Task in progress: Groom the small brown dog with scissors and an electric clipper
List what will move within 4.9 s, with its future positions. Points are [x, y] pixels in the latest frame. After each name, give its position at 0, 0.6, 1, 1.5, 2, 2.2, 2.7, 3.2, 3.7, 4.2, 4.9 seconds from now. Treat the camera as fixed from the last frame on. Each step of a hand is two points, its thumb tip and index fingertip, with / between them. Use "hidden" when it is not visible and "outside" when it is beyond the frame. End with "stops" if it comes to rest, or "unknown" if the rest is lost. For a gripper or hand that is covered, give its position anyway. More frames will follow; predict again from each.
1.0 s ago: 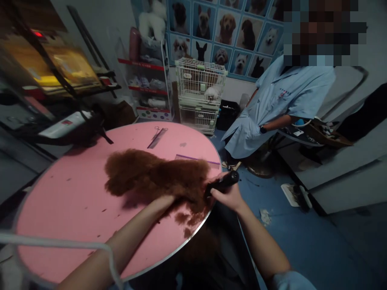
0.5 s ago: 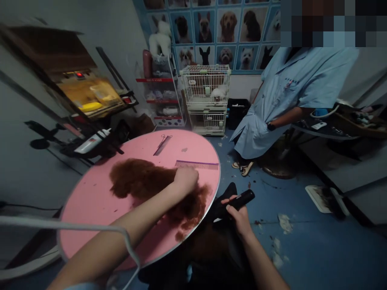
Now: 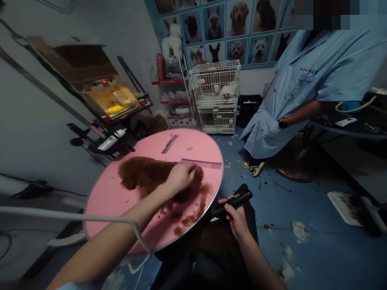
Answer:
black electric clipper: [232, 204] [204, 150] [201, 165] [211, 167] [204, 182] [214, 188] [203, 185] [192, 192] [198, 197] [205, 189] [200, 176]
small brown dog: [158, 178] [162, 185] [159, 187] [160, 191] [155, 192] [156, 193] [152, 191] [149, 189] [149, 187] [154, 186] [156, 186]
left hand: [194, 169]/[196, 174] [174, 171]/[176, 175] [173, 171]/[176, 176] [176, 168]/[179, 174] [182, 165]/[183, 172] [184, 165]/[185, 171] [185, 165]/[188, 172] [183, 165]/[185, 172] [180, 166]/[180, 172] [178, 166]/[180, 171] [179, 170]/[180, 175]
right hand: [224, 204]/[229, 200] [198, 155]/[199, 152] [193, 170]/[193, 166] [197, 173]/[198, 171] [191, 186]/[195, 182] [194, 191]/[201, 180] [184, 193]/[193, 180] [177, 202]/[186, 188] [187, 202]/[194, 190] [196, 196]/[203, 185] [195, 182]/[196, 176]

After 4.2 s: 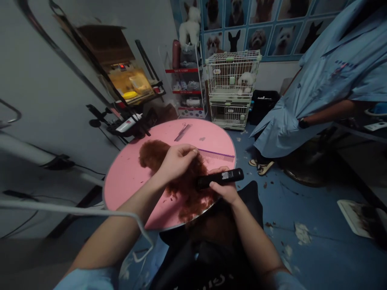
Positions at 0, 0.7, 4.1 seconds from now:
black electric clipper: [220, 178] [214, 165] [226, 177]
left hand: [197, 152]/[198, 157] [198, 155]/[198, 161] [190, 171]/[195, 169]
right hand: [211, 183]/[218, 174] [210, 170]/[210, 165] [211, 179]/[216, 170]

